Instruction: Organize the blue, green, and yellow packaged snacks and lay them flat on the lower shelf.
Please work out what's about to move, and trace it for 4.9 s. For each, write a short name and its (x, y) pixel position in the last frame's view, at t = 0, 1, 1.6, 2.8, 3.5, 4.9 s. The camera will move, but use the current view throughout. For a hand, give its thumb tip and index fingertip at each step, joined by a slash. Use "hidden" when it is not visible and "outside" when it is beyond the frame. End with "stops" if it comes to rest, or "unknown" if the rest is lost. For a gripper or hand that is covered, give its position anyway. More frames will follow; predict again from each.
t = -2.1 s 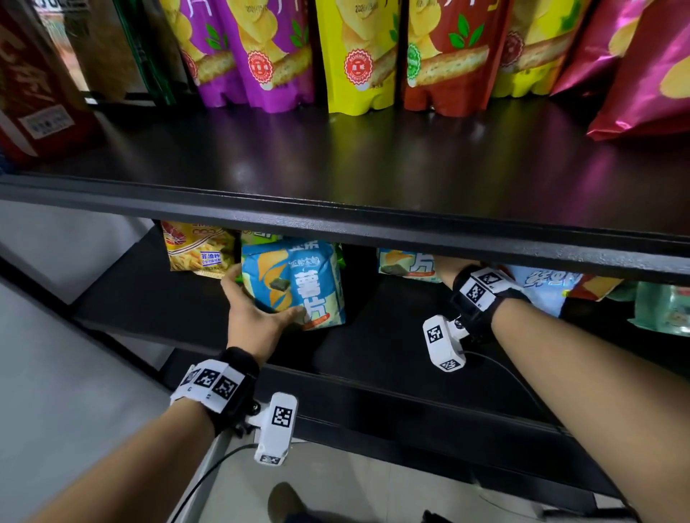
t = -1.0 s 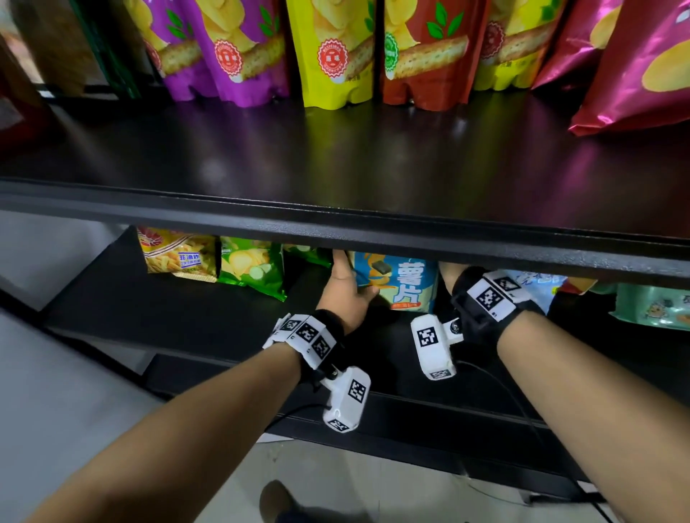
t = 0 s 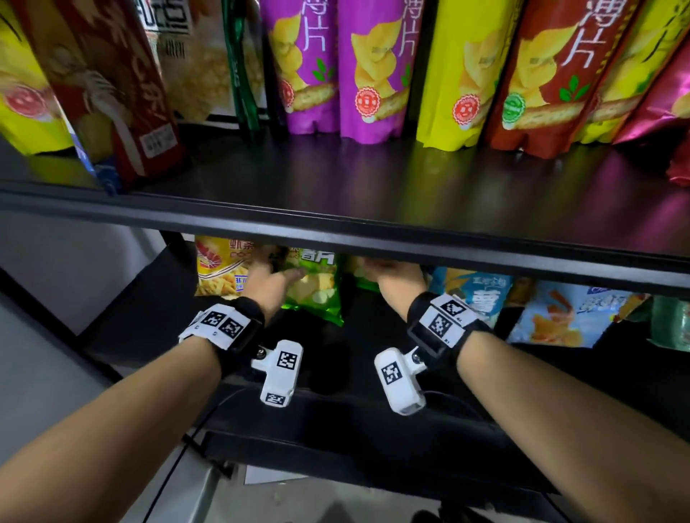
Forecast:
green potato chip bag: (313, 280) (351, 319) (382, 367) (462, 400) (428, 380) (412, 335)
left hand: (302, 271)/(285, 260) (354, 281)/(346, 265) (372, 323)/(353, 297) (387, 359)/(374, 303) (378, 314)/(380, 307) (353, 374)/(367, 306)
right hand: (359, 264)/(360, 271) (358, 267)/(359, 269) (405, 256)/(397, 298) (437, 312)/(395, 293) (392, 316)/(391, 306) (399, 309)/(384, 294)

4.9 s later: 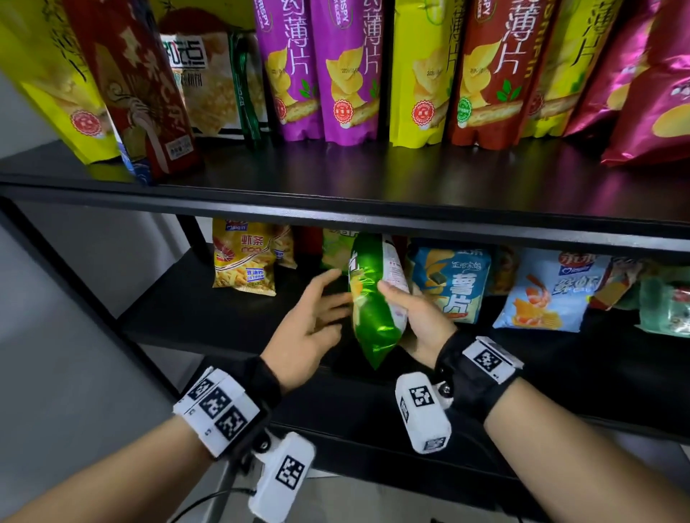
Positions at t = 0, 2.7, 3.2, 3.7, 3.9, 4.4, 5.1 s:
green potato chip bag: (376, 297) (260, 283) (255, 278) stops
green potato chip bag: (337, 249) (339, 268) (342, 291) (363, 322) (367, 321) (362, 308) (373, 306)
left hand: (333, 335)/(346, 279) (251, 273)/(212, 253) (354, 298)/(330, 264) (356, 273)/(360, 276) (347, 264)/(358, 274) (362, 298)/(356, 289) (369, 327)/(362, 283)
right hand: (375, 284)/(369, 276) (348, 249)/(348, 253) (346, 330)/(346, 289) (382, 269)/(376, 292) (398, 261)/(391, 298) (358, 310)/(367, 287) (407, 272)/(374, 266)

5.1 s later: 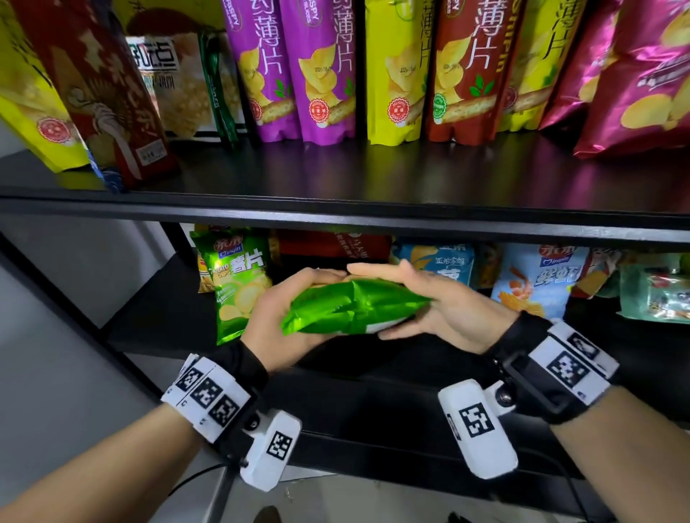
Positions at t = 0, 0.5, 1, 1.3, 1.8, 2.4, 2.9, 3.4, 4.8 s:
green potato chip bag: (237, 280) (237, 280) (237, 280) (237, 280) (237, 280) (237, 280) (237, 280) (234, 274) (301, 254)
green potato chip bag: (354, 306) (353, 317) (359, 346) (360, 337) (364, 301) (319, 284) (329, 285) (327, 275) hidden
yellow shrimp stick bag: (204, 275) (204, 275) (204, 275) (204, 275) (204, 275) (204, 275) (204, 275) (204, 275) (218, 268)
left hand: (351, 327)/(343, 283) (365, 309)/(339, 258) (349, 280)/(340, 265) (369, 324)/(332, 262) (385, 388)/(379, 326) (333, 298)/(303, 263) (326, 342)/(315, 271) (238, 292)/(200, 256) (248, 274)/(225, 258)
right hand: (383, 271)/(354, 266) (376, 261)/(373, 266) (369, 300)/(381, 261) (376, 277)/(379, 266) (385, 259)/(346, 284) (332, 317)/(335, 267) (319, 280)/(329, 266) (320, 260)/(333, 251) (244, 285)/(252, 270)

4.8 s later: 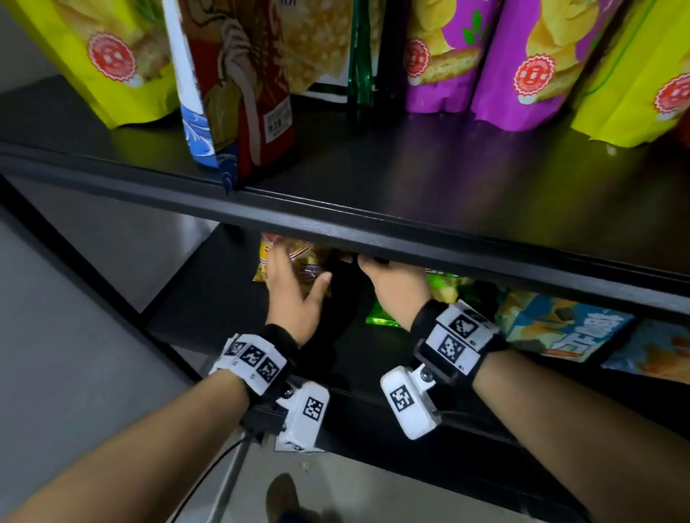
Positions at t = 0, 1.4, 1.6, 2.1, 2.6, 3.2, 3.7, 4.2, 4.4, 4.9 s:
yellow shrimp stick bag: (291, 261) (349, 358) (368, 379) (435, 379) (463, 370) (492, 425) (469, 445) (450, 429) (462, 403) (435, 401)
left hand: (331, 276)/(301, 250) (338, 310)/(333, 309) (345, 307)/(355, 321) (472, 446)/(430, 362) (476, 425)/(408, 318) (467, 422)/(459, 370) (457, 390)/(447, 339) (394, 323)/(395, 306) (387, 382)/(412, 301) (423, 389)/(426, 365)
right hand: (340, 300)/(350, 281) (356, 311)/(354, 310) (380, 305)/(378, 321) (484, 279)/(448, 311) (477, 383)/(464, 366) (605, 463)/(505, 342) (502, 406)/(483, 361) (466, 413)/(444, 372) (487, 369)/(450, 354) (513, 369)/(445, 352)

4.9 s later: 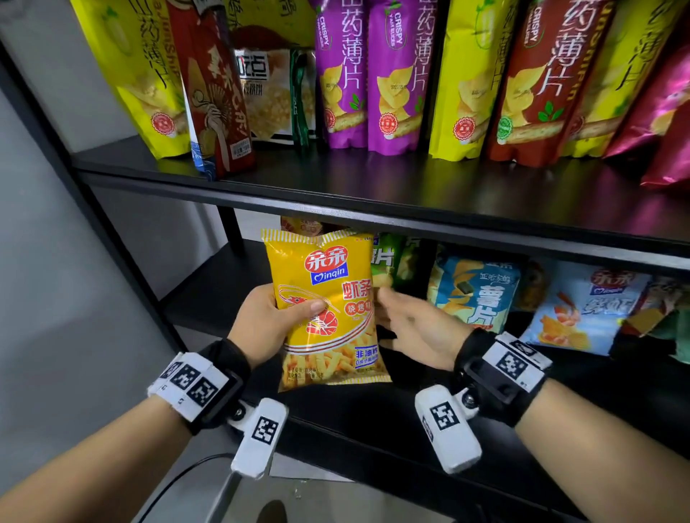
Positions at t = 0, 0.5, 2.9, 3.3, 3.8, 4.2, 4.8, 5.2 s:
yellow shrimp stick bag: (327, 308) (329, 292) (227, 281) stops
yellow shrimp stick bag: (302, 225) (302, 225) (295, 264) (308, 288) (331, 312) (331, 296) (321, 305) (312, 323)
left hand: (320, 303)/(324, 290) (345, 325)/(327, 286) (269, 248)/(266, 239) (310, 271)/(306, 259) (328, 276)/(329, 269) (338, 320)/(333, 294) (316, 325)/(316, 279) (310, 312)/(307, 269)
right hand: (375, 288)/(352, 296) (330, 318)/(336, 278) (299, 264)/(304, 269) (313, 258)/(313, 259) (353, 255)/(350, 287) (342, 291)/(341, 297) (350, 273)/(330, 297) (323, 294)/(333, 285)

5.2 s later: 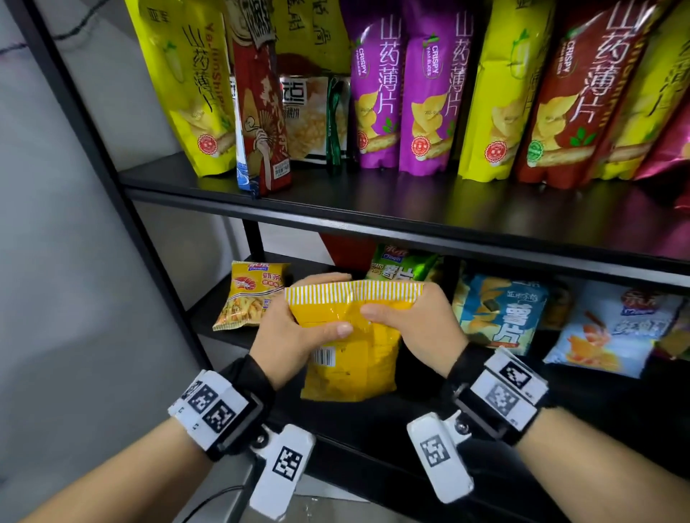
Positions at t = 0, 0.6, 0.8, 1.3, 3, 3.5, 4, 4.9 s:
yellow shrimp stick bag: (251, 293) (251, 293) (251, 293) (251, 293) (263, 282) (308, 272) (301, 270) (301, 270)
yellow shrimp stick bag: (351, 339) (352, 348) (362, 331) (370, 322) hidden hidden hidden hidden
left hand: (350, 328)/(346, 285) (327, 269)/(334, 281) (344, 298)/(350, 294) (330, 342)/(375, 316) (267, 296)/(262, 266) (315, 276)/(306, 276) (286, 279)/(285, 263) (175, 63)/(192, 24)
right hand: (359, 310)/(367, 301) (349, 354)/(346, 322) (368, 325)/(357, 306) (388, 292)/(361, 309) unknown

